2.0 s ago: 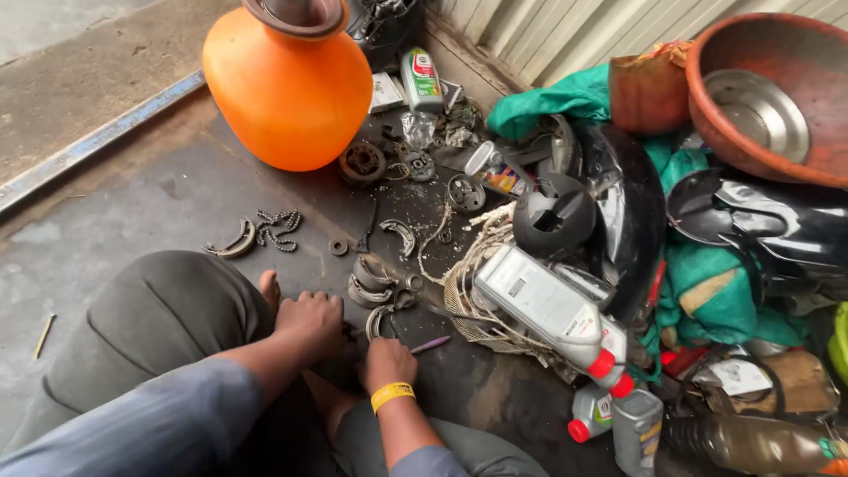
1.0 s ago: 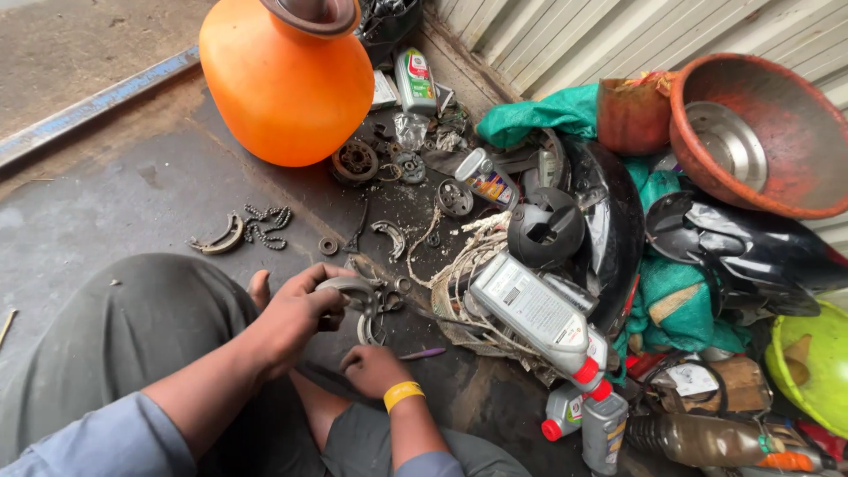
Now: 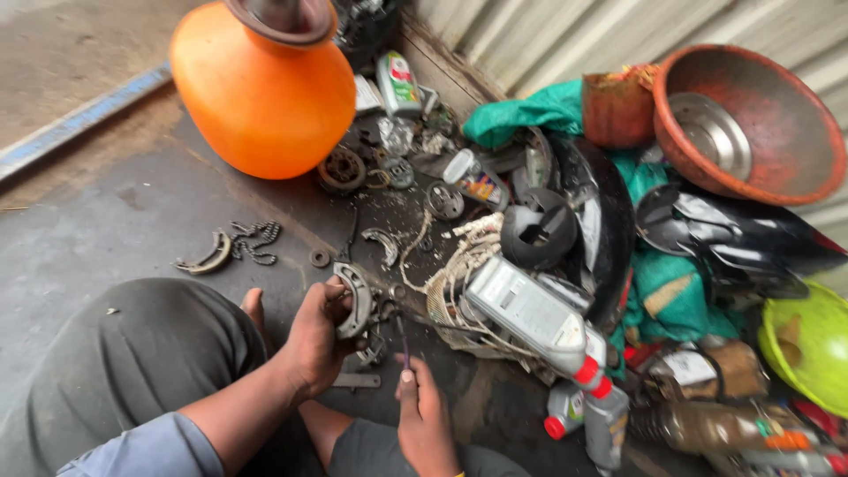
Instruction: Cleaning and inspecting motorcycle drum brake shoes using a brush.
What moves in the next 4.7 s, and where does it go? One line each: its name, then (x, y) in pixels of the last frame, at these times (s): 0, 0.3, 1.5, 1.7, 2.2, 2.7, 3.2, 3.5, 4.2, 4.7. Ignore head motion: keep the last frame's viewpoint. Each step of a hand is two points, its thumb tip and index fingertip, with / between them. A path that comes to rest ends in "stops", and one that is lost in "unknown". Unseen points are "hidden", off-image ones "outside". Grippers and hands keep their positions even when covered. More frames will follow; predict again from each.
curved metal brake shoe: (358, 299) (352, 305) (335, 314) (335, 328) (345, 318) (363, 340) (346, 328) (352, 334) (341, 315) (345, 317)
purple toothbrush: (405, 355) (389, 354) (352, 341) (353, 344) (366, 346) (377, 341) (364, 364) (360, 328) (352, 343) (357, 369)
left hand: (340, 286)/(359, 292) (322, 273)/(374, 290) (313, 272)/(348, 297) (314, 271)/(353, 294) (328, 271)/(358, 301) (361, 291)/(379, 331) (334, 280)/(364, 312) (337, 286)/(368, 320) (318, 275)/(354, 296) (325, 277)/(355, 298)
right hand: (408, 371)/(404, 360) (385, 376)/(379, 357) (356, 362)/(360, 368) (355, 361)/(361, 371) (369, 367)/(375, 382) (381, 353)/(387, 357) (366, 383)/(377, 409) (367, 342)/(377, 355) (353, 362)/(364, 383) (362, 378)/(377, 397)

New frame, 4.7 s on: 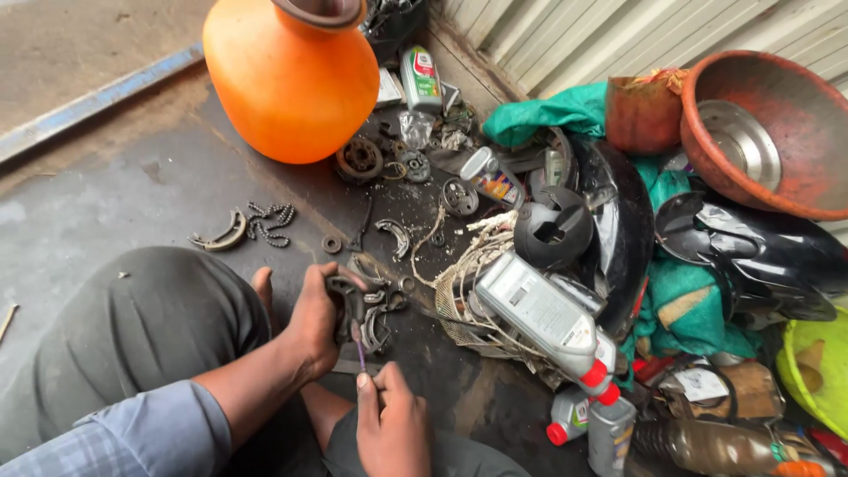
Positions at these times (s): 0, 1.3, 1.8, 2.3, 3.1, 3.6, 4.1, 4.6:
curved metal brake shoe: (350, 305) (350, 311) (361, 373) (339, 331) (336, 347) (345, 327) (353, 326) (347, 336)
purple toothbrush: (362, 358) (362, 327) (367, 353) (371, 374) (362, 388) (365, 366) (360, 373) (367, 367)
left hand: (333, 263)/(362, 286) (338, 272)/(366, 301) (324, 315)/(392, 354) (318, 287)/(352, 306) (330, 288)/(356, 303) (336, 279)/(354, 302) (320, 267)/(367, 305) (343, 284)/(364, 304)

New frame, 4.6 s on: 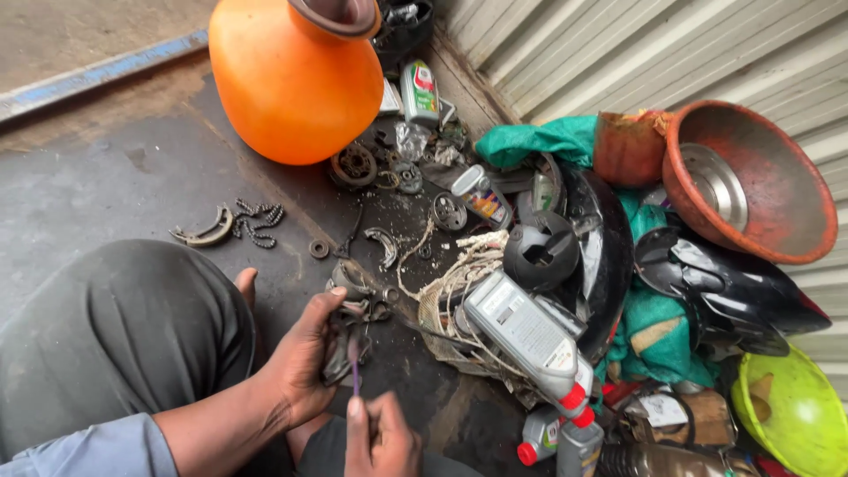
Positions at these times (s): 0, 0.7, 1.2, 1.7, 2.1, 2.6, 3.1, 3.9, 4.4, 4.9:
curved metal brake shoe: (342, 344) (351, 382) (347, 399) (328, 332) (355, 358) (357, 388) (360, 390) (353, 333) (359, 329) (360, 347)
purple toothbrush: (355, 376) (366, 378) (382, 393) (393, 404) (353, 404) (394, 381) (407, 394) (412, 372) (424, 373) (410, 381)
left hand: (342, 292)/(361, 314) (360, 315)/(369, 357) (327, 278)/(381, 338) (296, 269)/(355, 318) (351, 295)/(377, 344) (388, 322)/(370, 376) (383, 341)/(345, 377) (345, 285)/(371, 315) (354, 292)/(382, 335) (349, 285)/(407, 335)

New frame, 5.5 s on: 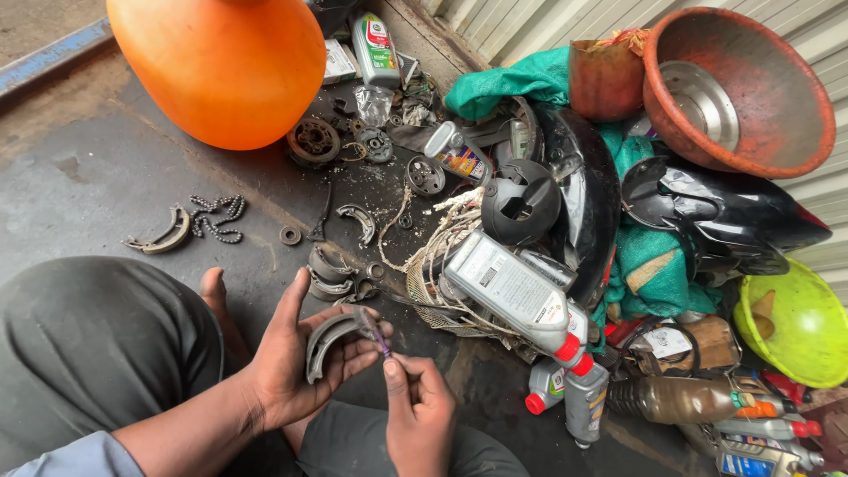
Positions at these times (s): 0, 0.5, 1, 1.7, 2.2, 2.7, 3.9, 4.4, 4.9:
curved metal brake shoe: (327, 335) (329, 334) (325, 342) (334, 368) (336, 374) (336, 355) (303, 309) (348, 329) (320, 326)
purple toothbrush: (382, 344) (342, 370) (404, 360) (357, 384) (370, 377) (389, 370) (335, 368) (350, 365) (359, 363)
left hand: (297, 268)/(371, 311) (290, 267)/(369, 312) (295, 271)/(367, 322) (325, 280)/(374, 374) (338, 285)/(376, 383) (320, 278)/(376, 357) (229, 263)/(341, 281) (262, 265)/(356, 295) (257, 275)/(351, 298)
right hand: (378, 372)/(378, 373) (365, 384)/(368, 381) (419, 373)/(429, 374) (383, 383)/(400, 374) (386, 380)/(399, 369) (398, 377)/(415, 372) (339, 381)/(349, 373) unknown

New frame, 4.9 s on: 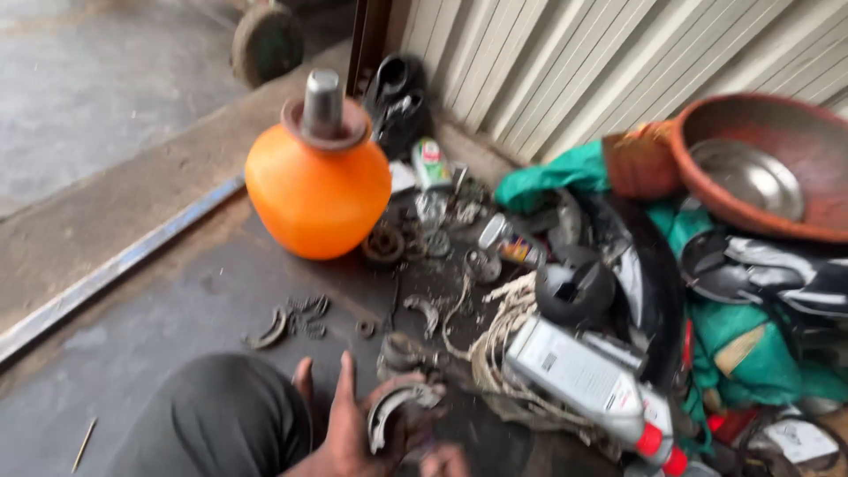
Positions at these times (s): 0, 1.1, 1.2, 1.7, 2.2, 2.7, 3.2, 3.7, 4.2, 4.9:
purple toothbrush: (427, 444) (425, 442) (416, 448) (446, 436) (427, 431) (392, 433) (400, 428) (388, 432) (410, 423) (413, 422)
left hand: (341, 353)/(419, 374) (393, 360)/(418, 410) (391, 360)/(417, 411) (386, 351)/(415, 416) (376, 343)/(420, 390) (354, 345)/(405, 375) (349, 346)/(400, 375) (354, 350)/(404, 379) (352, 351)/(418, 383) (348, 350)/(417, 377)
right hand: (449, 451)/(446, 455) (432, 454)/(443, 445) (424, 461)/(431, 452) (451, 445)/(458, 436) (439, 443)/(450, 433) (392, 460)/outside (394, 454)/(398, 475) (384, 461)/outside (404, 449)/(402, 466) (405, 452)/(394, 475)

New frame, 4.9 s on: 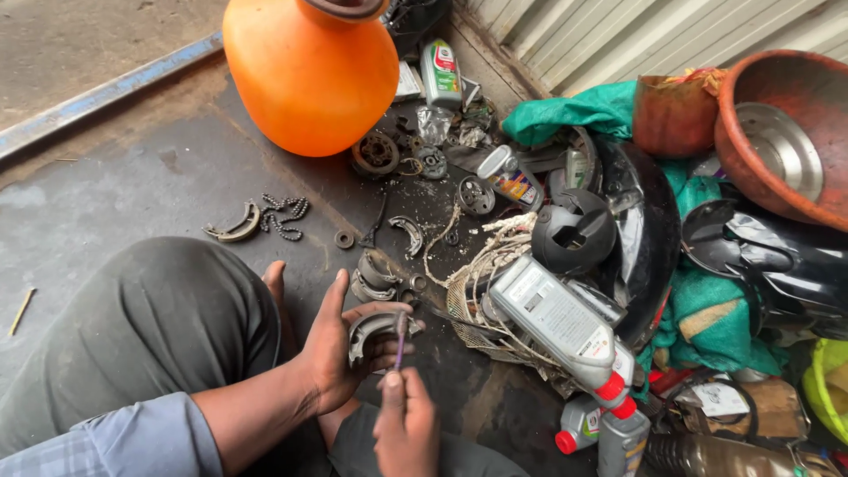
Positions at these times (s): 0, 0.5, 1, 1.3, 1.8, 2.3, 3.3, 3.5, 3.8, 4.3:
curved metal brake shoe: (376, 326) (376, 325) (381, 324) (381, 324) (379, 322) (385, 320) (362, 324) (362, 317) (372, 311) (366, 297)
purple toothbrush: (399, 352) (393, 355) (368, 370) (364, 373) (390, 361) (370, 366) (380, 405) (374, 394) (366, 375) (372, 362)
left hand: (341, 273)/(410, 310) (344, 272)/(413, 308) (343, 268)/(409, 304) (345, 270)/(412, 307) (343, 268)/(413, 305) (339, 261)/(418, 302) (338, 247)/(411, 317) (331, 248)/(409, 307) (321, 253)/(410, 293) (302, 253)/(400, 278)
right hand: (388, 380)/(374, 400) (388, 378)/(374, 398) (369, 385)/(358, 399) (363, 387)/(346, 406) (390, 377)/(376, 402) (372, 386)/(360, 408) (388, 408)/(364, 442) (342, 433)/(337, 449) (370, 387)/(372, 382) (379, 376)/(377, 372)

